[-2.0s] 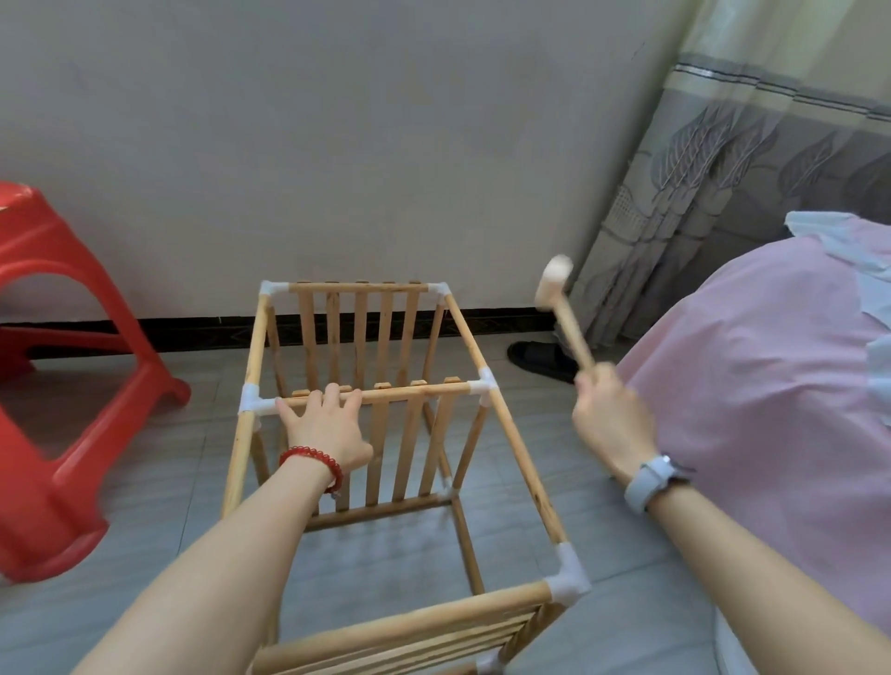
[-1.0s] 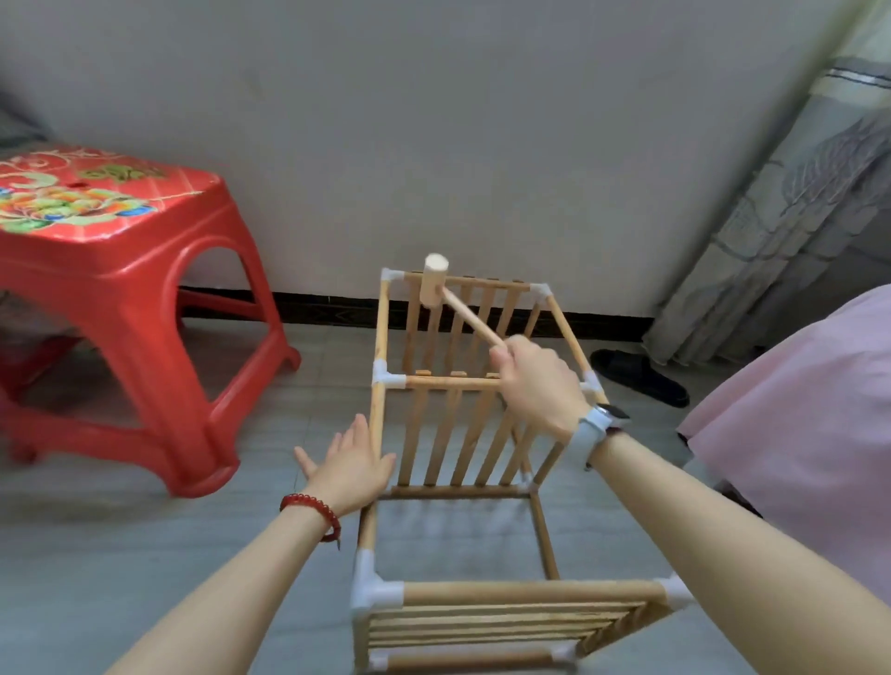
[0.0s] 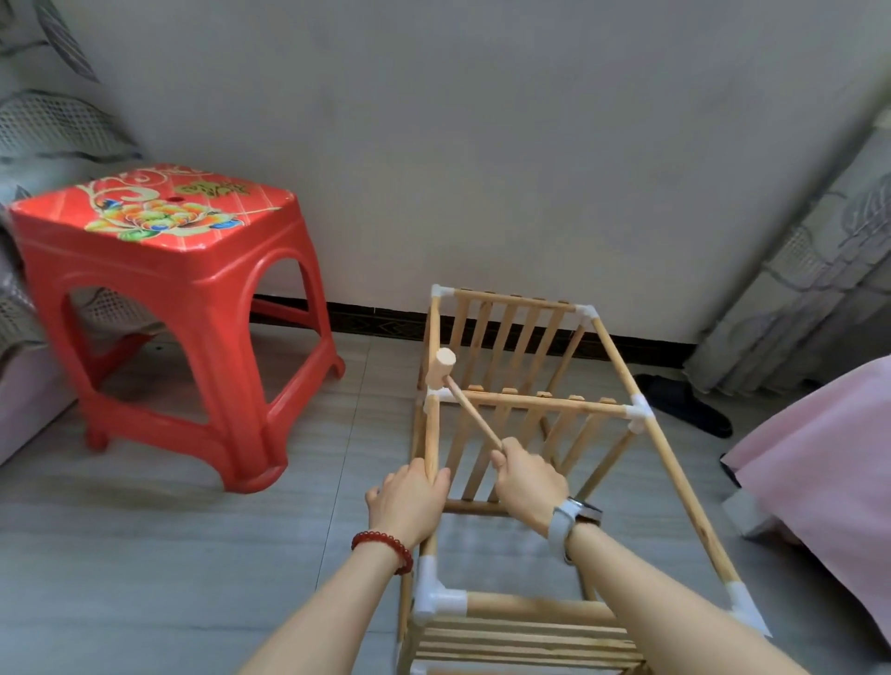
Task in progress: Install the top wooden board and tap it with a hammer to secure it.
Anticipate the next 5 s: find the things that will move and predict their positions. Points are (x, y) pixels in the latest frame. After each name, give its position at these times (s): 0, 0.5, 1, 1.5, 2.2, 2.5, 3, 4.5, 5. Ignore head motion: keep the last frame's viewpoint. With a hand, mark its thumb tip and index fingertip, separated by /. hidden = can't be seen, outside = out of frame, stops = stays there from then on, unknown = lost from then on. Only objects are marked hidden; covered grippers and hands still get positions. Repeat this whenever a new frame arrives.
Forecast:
wooden slatted shelf: (529, 480) (529, 478) (583, 467) (579, 390) (582, 377) (577, 438) (561, 425) (542, 594) (542, 594)
small wooden mallet: (466, 404) (506, 512) (749, 249) (746, 399) (886, 310) (876, 310) (761, 215) (541, 351) (641, 267)
left hand: (438, 462)/(432, 482) (452, 532)/(446, 557) (612, 400)/(548, 323) (570, 222)/(519, 227) (675, 299)/(677, 331) (657, 268)/(660, 288) (532, 271)/(553, 269) (369, 511)/(328, 451) (366, 502)/(332, 447)
right hand: (495, 445)/(497, 458) (543, 553)/(554, 571) (723, 332)/(706, 352) (742, 460)/(725, 474) (841, 394)/(805, 365) (798, 382)/(762, 384) (707, 307)/(686, 326) (556, 409)/(553, 421) (612, 350)/(605, 370)

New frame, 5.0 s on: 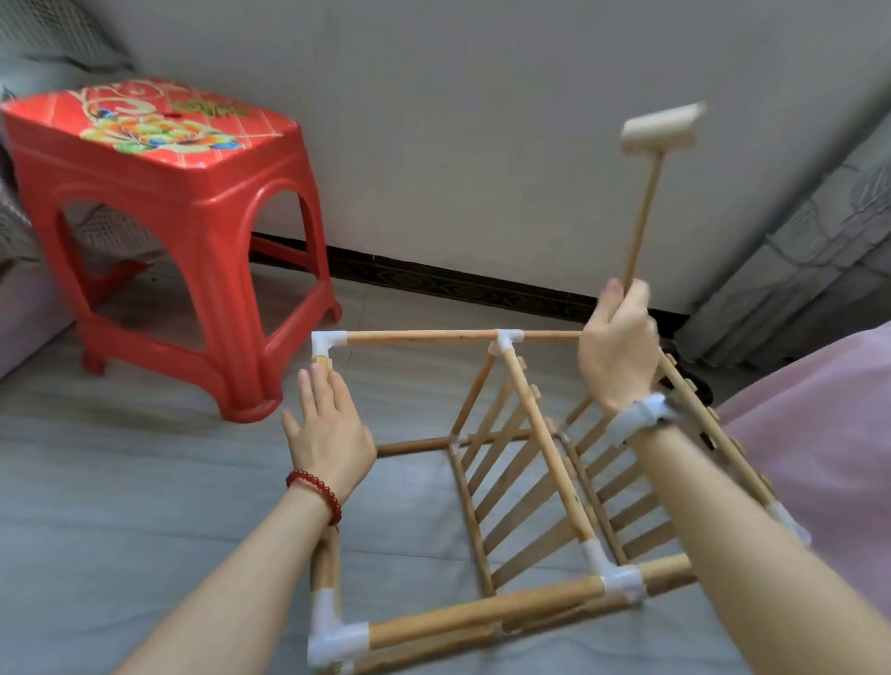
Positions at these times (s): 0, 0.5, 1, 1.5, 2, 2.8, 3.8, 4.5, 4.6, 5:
wooden slatted shelf: (522, 494) (522, 494) (522, 494) (535, 562) (546, 578) (549, 392) (533, 435) stops
small wooden mallet: (647, 202) (537, 342) (635, 382) (847, 535) (647, 487) (858, 100) hidden outside outside (760, 278)
left hand: (359, 420)/(328, 368) (363, 415)/(339, 364) (515, 508)/(499, 498) (547, 593)/(532, 591) (381, 483)/(334, 440) (553, 137)/(577, 109) (596, 368)/(646, 291) (611, 359)/(659, 281) (601, 370)/(654, 294) (439, 388)/(456, 320)
right hand: (609, 285)/(599, 305) (546, 373)/(555, 390) (661, 427)/(659, 450) outside (656, 574)/(646, 599) (838, 210)/(798, 237) unknown

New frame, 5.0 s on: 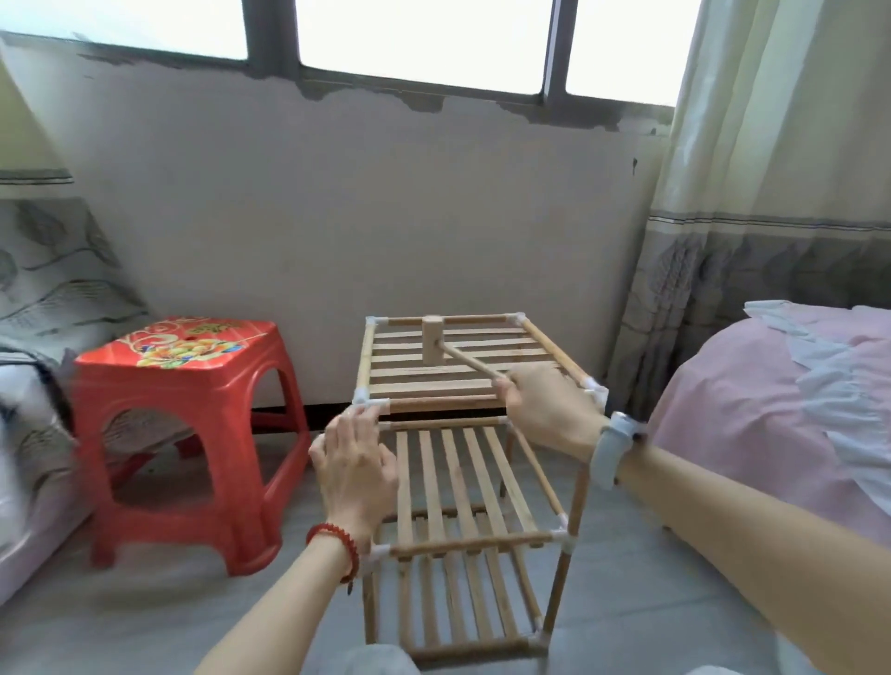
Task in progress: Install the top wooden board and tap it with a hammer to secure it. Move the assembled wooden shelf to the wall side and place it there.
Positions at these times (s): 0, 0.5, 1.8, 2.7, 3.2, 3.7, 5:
small wooden mallet: (465, 358) (403, 242) (605, 336) (523, 317) (450, 293) (298, 303) (160, 360)
left hand: (378, 449)/(380, 413) (271, 464)/(254, 429) (475, 395)/(464, 378) (485, 357)/(476, 346) (394, 304)/(396, 310) (230, 352)/(236, 351) (138, 338)/(148, 345)
right hand: (496, 370)/(502, 391) (425, 311)/(427, 315) (631, 367)/(631, 385) (544, 324)/(550, 332) (475, 304)/(476, 320) (332, 310)/(326, 317) (229, 332)/(230, 331)

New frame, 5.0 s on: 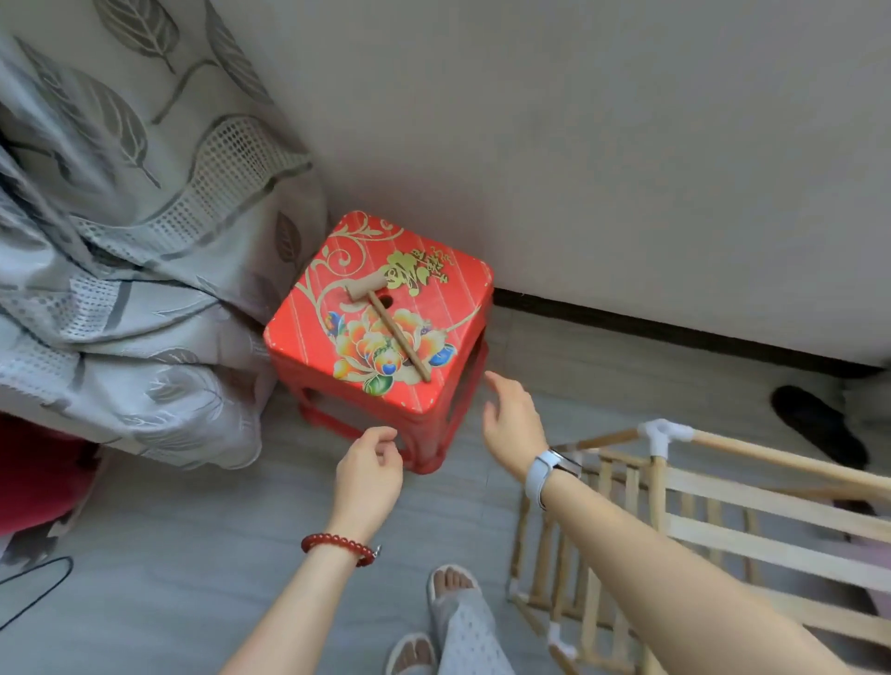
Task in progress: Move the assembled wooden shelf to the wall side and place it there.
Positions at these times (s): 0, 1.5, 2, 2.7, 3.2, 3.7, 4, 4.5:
wooden slatted shelf: (682, 564) (813, 670) outside hidden hidden hidden hidden hidden
left hand: (387, 441)/(394, 428) outside unknown
right hand: (491, 402)/(486, 371) outside unknown

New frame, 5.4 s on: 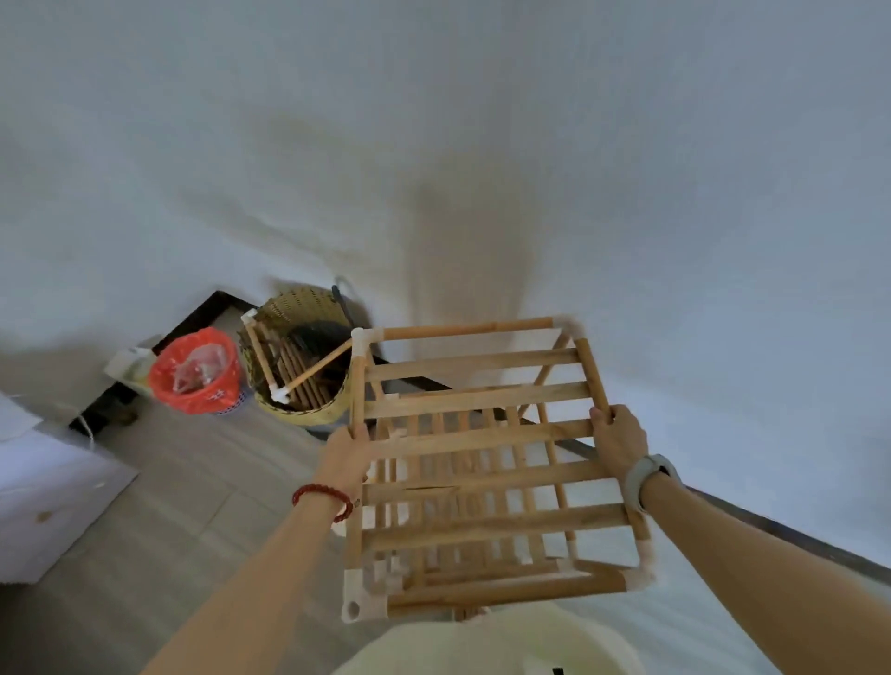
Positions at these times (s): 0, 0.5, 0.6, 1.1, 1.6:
wooden slatted shelf: (480, 470) (499, 442) (503, 439) (515, 417) (516, 420)
left hand: (361, 421)/(369, 436) (434, 377)/(435, 387) (444, 376)/(445, 386) (465, 367)/(467, 374) (469, 371)/(465, 365)
right hand: (596, 407)/(596, 417) (607, 449)/(606, 453) (606, 449)/(605, 453) (604, 430)/(599, 431) (597, 428)/(598, 428)

